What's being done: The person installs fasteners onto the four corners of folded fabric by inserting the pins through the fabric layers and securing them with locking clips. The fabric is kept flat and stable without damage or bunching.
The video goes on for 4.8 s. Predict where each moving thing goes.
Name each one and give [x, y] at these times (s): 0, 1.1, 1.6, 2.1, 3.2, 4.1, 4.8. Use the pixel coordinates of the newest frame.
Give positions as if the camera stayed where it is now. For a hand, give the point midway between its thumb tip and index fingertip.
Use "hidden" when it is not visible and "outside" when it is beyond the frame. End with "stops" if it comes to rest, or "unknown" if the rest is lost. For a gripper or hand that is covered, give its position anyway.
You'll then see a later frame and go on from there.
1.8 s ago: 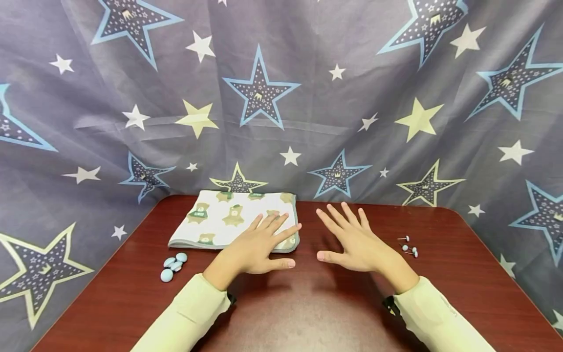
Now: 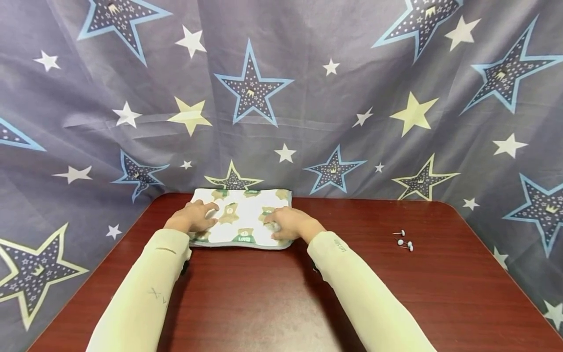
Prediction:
folded bear-print fabric: [235, 217] [248, 219] [259, 220] [270, 221] [287, 227] [293, 234] [295, 240]
left hand: [212, 214] [223, 219] [234, 220] [244, 220] [261, 228] [267, 235] [269, 239]
right hand: [262, 228] [276, 232] [288, 233] [299, 234] [319, 244] [326, 252] [330, 259]

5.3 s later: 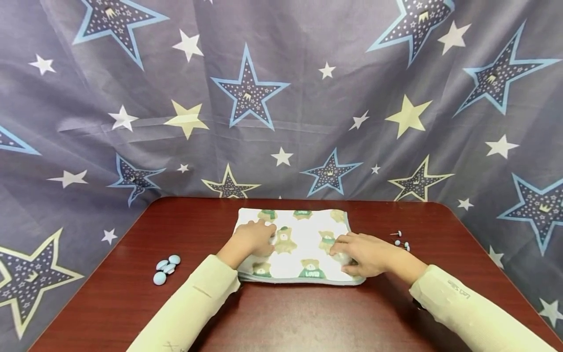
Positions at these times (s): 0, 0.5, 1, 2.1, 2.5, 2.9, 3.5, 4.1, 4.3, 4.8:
small blue-headed pin: [398, 242] hidden hidden hidden [390, 237] [382, 232] [355, 224] hidden hidden hidden
left hand: [268, 241] [297, 245] [313, 264] [317, 275] [320, 262] [319, 251] [316, 241] [314, 236] [313, 235] [312, 231]
right hand: [329, 261] [342, 242] [374, 236] [384, 242] [383, 237] [373, 233] [345, 224] [327, 249] [325, 249] [322, 244]

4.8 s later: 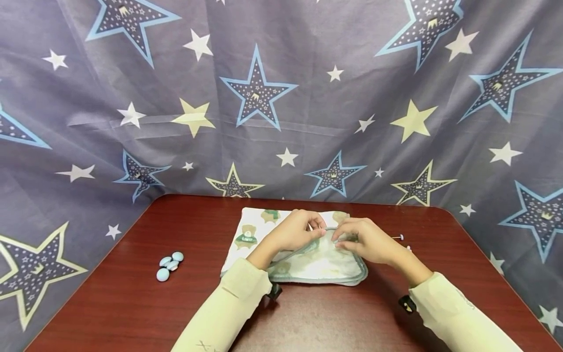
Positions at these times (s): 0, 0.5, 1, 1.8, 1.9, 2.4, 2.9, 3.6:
left hand: [317, 231] [317, 231] [318, 231] [307, 228] [301, 227] [246, 232] [198, 238] [182, 255]
right hand: [327, 243] [325, 237] [325, 227] stops

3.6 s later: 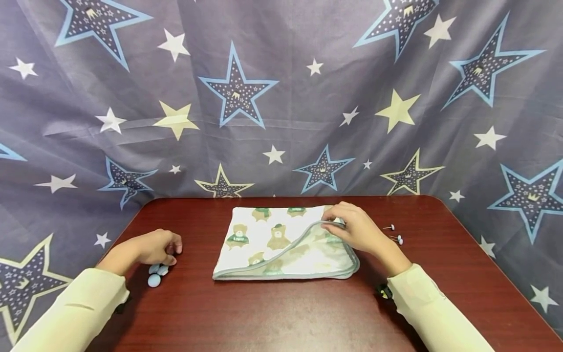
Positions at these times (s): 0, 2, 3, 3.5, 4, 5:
round light blue locking clip: [170, 260] hidden hidden [296, 247] [294, 233] [313, 215]
left hand: [171, 258] [289, 227] [283, 234] [284, 247] [292, 229] [307, 210]

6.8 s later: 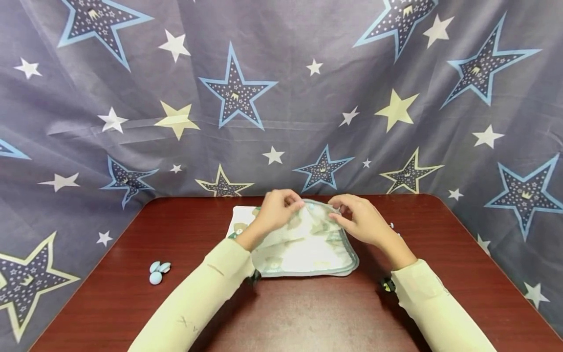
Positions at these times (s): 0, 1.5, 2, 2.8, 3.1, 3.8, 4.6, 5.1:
small blue-headed pin: [391, 226] [391, 226] [391, 226] [391, 226] [388, 225] [390, 225] [360, 209] [333, 217]
left hand: [294, 203] [274, 231] [288, 251] [298, 272] [298, 267] [299, 248] [296, 228] [295, 224]
right hand: [322, 211] [342, 217] [364, 223] [381, 225] [380, 227] [381, 226] [351, 208] [324, 222]

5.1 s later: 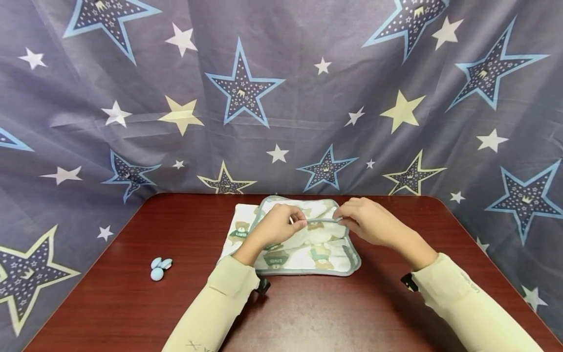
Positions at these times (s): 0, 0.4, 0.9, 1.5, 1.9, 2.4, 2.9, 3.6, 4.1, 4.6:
left hand: [298, 223] [298, 221] [298, 220] [300, 219] [300, 219] [301, 220] [300, 222] [279, 217] [221, 230] [185, 248]
right hand: [329, 221] [313, 235] [307, 235] [305, 225] stops

